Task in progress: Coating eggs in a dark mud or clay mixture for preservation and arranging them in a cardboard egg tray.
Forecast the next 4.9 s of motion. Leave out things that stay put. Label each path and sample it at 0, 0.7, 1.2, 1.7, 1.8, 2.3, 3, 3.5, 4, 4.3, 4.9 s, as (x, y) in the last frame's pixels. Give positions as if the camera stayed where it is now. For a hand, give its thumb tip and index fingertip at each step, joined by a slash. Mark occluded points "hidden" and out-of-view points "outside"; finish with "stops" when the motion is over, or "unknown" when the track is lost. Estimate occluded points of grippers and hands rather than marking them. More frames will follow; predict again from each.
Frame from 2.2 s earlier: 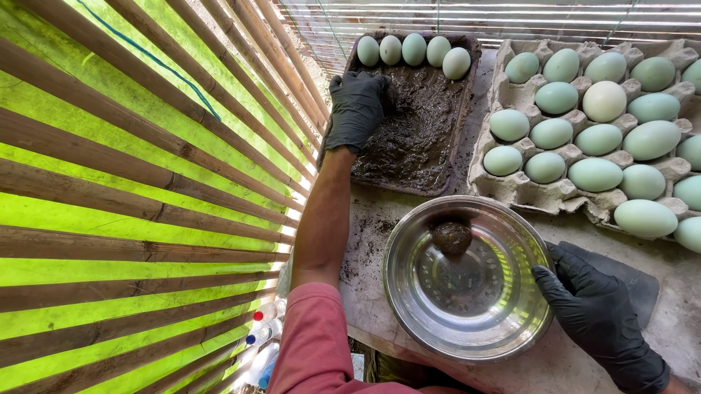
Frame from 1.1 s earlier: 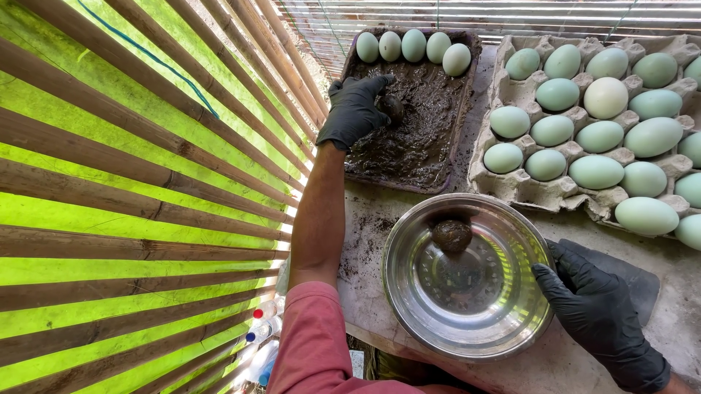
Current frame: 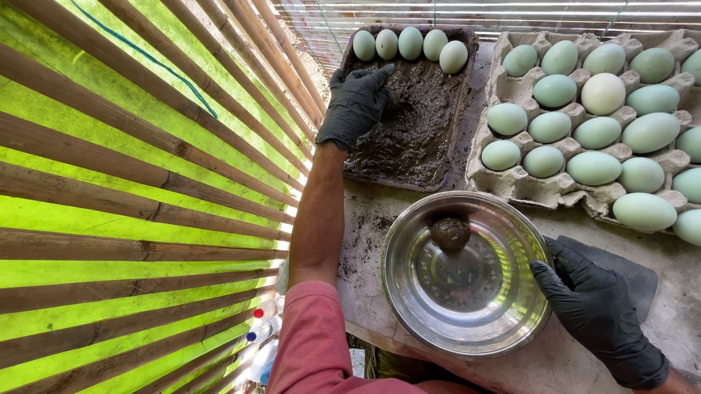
mud-coated egg: (387, 101) (394, 108) (396, 110) (394, 106) (386, 94) (378, 91) (382, 95) (384, 98) (389, 99) (390, 101) (384, 80)
left hand: (388, 90)/(394, 67) (394, 107)/(397, 86) (398, 115)/(383, 113) (400, 114)/(382, 106) (388, 97)/(380, 93) (383, 90)/(381, 69) (404, 96)/(384, 82) (383, 83)/(370, 88) (405, 102)/(381, 102) (406, 110)/(384, 98) (376, 81)/(384, 56)

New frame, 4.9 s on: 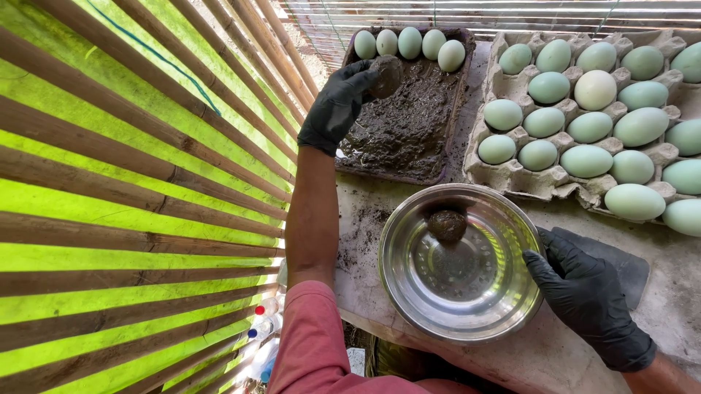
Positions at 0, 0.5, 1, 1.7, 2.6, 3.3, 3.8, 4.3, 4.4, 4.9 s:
mud-coated egg: (384, 77) (453, 194) (476, 245) (487, 240) (482, 235) stops
duck egg: (365, 44) (365, 44) (365, 44) (365, 44) (365, 44) (367, 44) (367, 66) (370, 76) (374, 84) (378, 90)
left hand: (377, 76)/(385, 53) (452, 211)/(461, 175) (483, 258)/(492, 224) (488, 242)/(504, 224) (435, 194)/(424, 149) (364, 73)/(366, 27) (356, 47)/(360, 43) (357, 66)/(362, 69) (371, 84)/(367, 73) (360, 106)/(378, 80)
right hand: (529, 256)/(527, 230) (529, 256)/(524, 231) (527, 255)/(521, 230) (512, 244)/(521, 222) (529, 254)/(528, 225) stops

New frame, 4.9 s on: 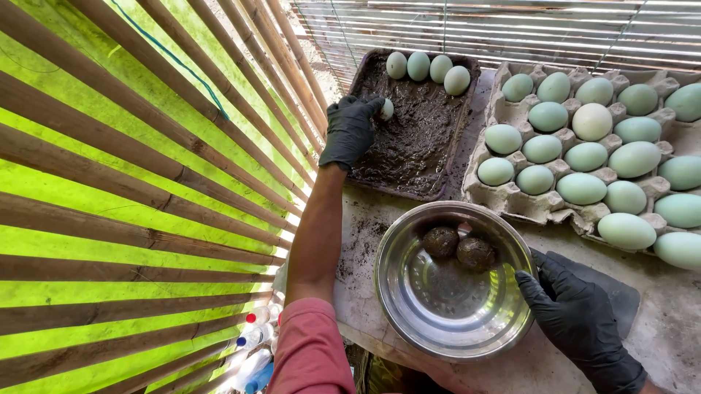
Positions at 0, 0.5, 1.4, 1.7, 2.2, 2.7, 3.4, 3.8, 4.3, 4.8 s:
duck egg: (383, 108) (396, 113) (391, 114) (386, 116) (380, 119) (378, 128) (393, 124) (389, 123) (389, 121) (404, 124)
left hand: (365, 122)/(383, 98) (382, 124)/(402, 104) (378, 124)/(388, 98) (394, 105)/(383, 93) (383, 139)/(387, 104) (381, 130)/(379, 116) (410, 129)/(398, 114) (386, 116)/(383, 109) (376, 122)/(391, 95) (412, 115)/(416, 102)

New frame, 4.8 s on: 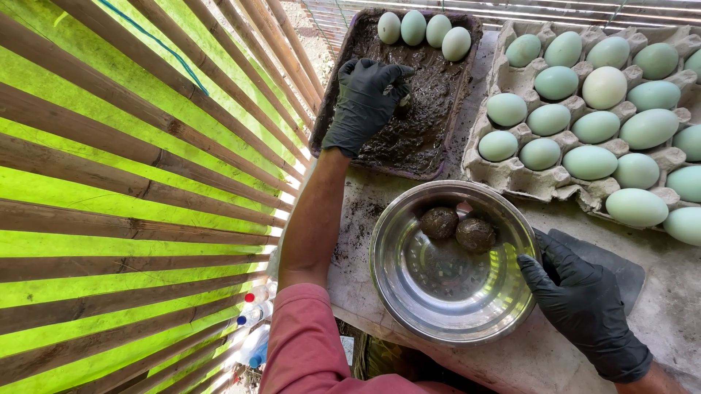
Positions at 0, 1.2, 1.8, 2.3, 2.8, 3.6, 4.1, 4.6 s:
duck egg: (398, 96) (385, 101) (379, 95) (357, 88) (367, 78) (388, 84) (398, 95) (408, 101)
left hand: (406, 85)/(411, 70) (384, 83)/(377, 88) (392, 94)/(378, 90) (357, 71)/(345, 68) (367, 77)/(364, 76) (378, 79)/(378, 57) (392, 73)/(392, 78) (417, 116)/(400, 45)

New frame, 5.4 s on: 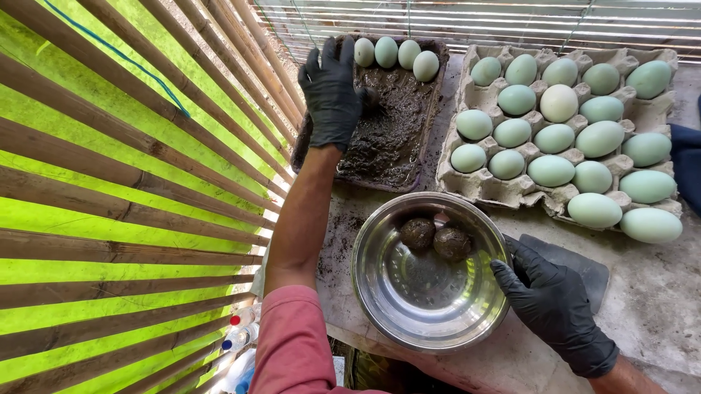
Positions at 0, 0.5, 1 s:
duck egg: (367, 100) (356, 89) (363, 94)
left hand: (364, 93)/(349, 40) (346, 81)/(332, 39) (372, 91)/(365, 77)

